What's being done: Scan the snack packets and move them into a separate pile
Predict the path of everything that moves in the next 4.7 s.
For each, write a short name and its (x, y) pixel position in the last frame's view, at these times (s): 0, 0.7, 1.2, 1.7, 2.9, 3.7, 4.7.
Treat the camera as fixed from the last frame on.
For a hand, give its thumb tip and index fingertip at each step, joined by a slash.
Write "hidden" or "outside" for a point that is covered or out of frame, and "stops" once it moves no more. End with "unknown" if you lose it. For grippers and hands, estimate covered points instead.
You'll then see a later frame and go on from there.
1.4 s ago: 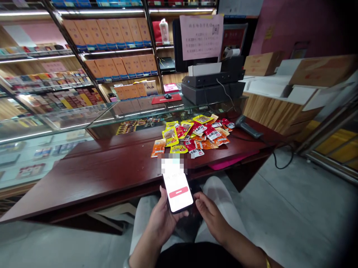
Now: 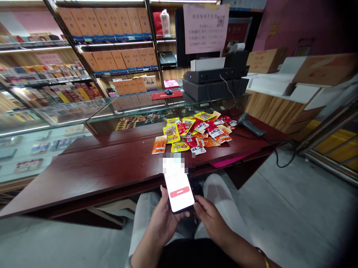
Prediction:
smartphone: (178, 186) (177, 185) (177, 184) (176, 183) (182, 188) (218, 196) hidden
left hand: (167, 188)/(183, 188) (167, 187)/(182, 188) (165, 185)/(182, 188) (175, 201)/(180, 192) (187, 212)/(187, 200) (220, 217)/(217, 209) (189, 200)/(189, 197)
right hand: (192, 201)/(188, 206) (190, 199)/(185, 203) (189, 198)/(185, 202) (188, 195)/(187, 202) (194, 202)/(188, 202) (228, 214)/(220, 214) unknown

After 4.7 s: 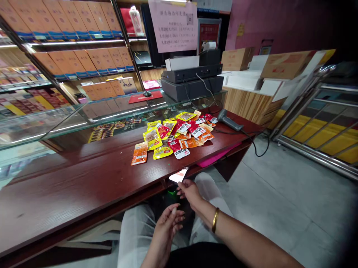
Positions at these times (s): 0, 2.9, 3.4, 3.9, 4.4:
handheld barcode scanner: (228, 120) (133, 156) (156, 145) (159, 145) (135, 148)
orange snack packet: (140, 153) hidden (80, 167) stops
yellow snack packet: (153, 138) (153, 138) (153, 138) (141, 139) (114, 146)

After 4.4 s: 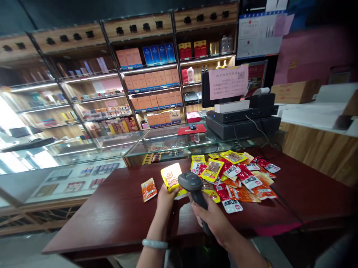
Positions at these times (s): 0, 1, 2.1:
handheld barcode scanner: (194, 188) (217, 187) (211, 194)
yellow snack packet: (172, 177) (144, 186) (144, 186)
red and white snack packet: hidden (193, 182) (174, 178)
left hand: (181, 188)/(174, 183) (185, 183)/(182, 172) (174, 181)/(178, 177)
right hand: (191, 201)/(190, 196) (214, 198)/(216, 200) (208, 206)/(210, 206)

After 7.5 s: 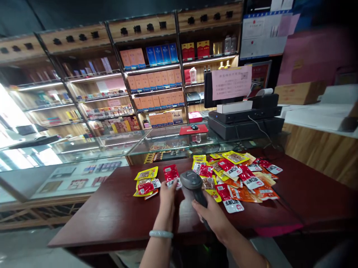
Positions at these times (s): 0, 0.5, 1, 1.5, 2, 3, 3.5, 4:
handheld barcode scanner: (195, 188) (213, 188) (229, 187) (211, 190) (193, 192) (227, 191) (215, 193) (203, 195)
red and white snack packet: hidden (204, 167) (207, 168) (183, 171) (165, 178) (167, 172) stops
yellow snack packet: (213, 196) (213, 196) (213, 196) (213, 196) (213, 196) (206, 178) (188, 178) (159, 174)
left hand: (173, 178)/(168, 180) (184, 176)/(178, 169) (201, 172)/(197, 170) (179, 173)/(174, 176) (161, 179)/(157, 182) (204, 188)/(198, 181) (192, 188)/(185, 181) (163, 179)/(154, 179)
right hand: (190, 201)/(192, 195) (209, 201)/(210, 198) (226, 199)/(226, 198) unknown

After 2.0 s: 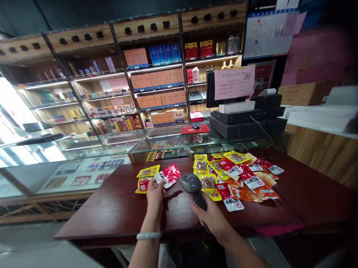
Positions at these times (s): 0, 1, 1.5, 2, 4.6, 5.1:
handheld barcode scanner: (194, 190) (228, 189) (216, 191) (204, 193) (224, 179) hidden
yellow snack packet: (213, 195) (206, 176) (189, 176) (161, 172) (166, 168) (166, 168)
yellow snack packet: (201, 158) (201, 158) (201, 158) (201, 158) (199, 157) (189, 167)
left hand: (163, 176)/(159, 180) (205, 186)/(199, 180) (193, 186)/(187, 179) (165, 177)/(156, 177) (198, 165)/(192, 160) (185, 157)/(185, 158)
right hand: (190, 203)/(191, 196) (224, 199)/(224, 200) unknown

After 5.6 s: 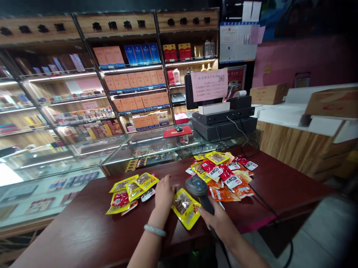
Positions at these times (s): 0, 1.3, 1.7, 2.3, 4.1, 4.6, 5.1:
handheld barcode scanner: hidden (181, 210) (205, 206) (233, 198) (195, 209) (241, 218) (237, 206)
yellow snack packet: (186, 207) (160, 197) (137, 216) stops
red and white snack packet: hidden hidden hidden hidden (236, 202) (236, 192) (211, 179)
left hand: (175, 185)/(172, 180) (158, 201)/(145, 193) (175, 191)/(166, 180) (213, 167)/(200, 169) (164, 189)/(150, 182) (240, 207)/(228, 198) (212, 189)/(204, 184)

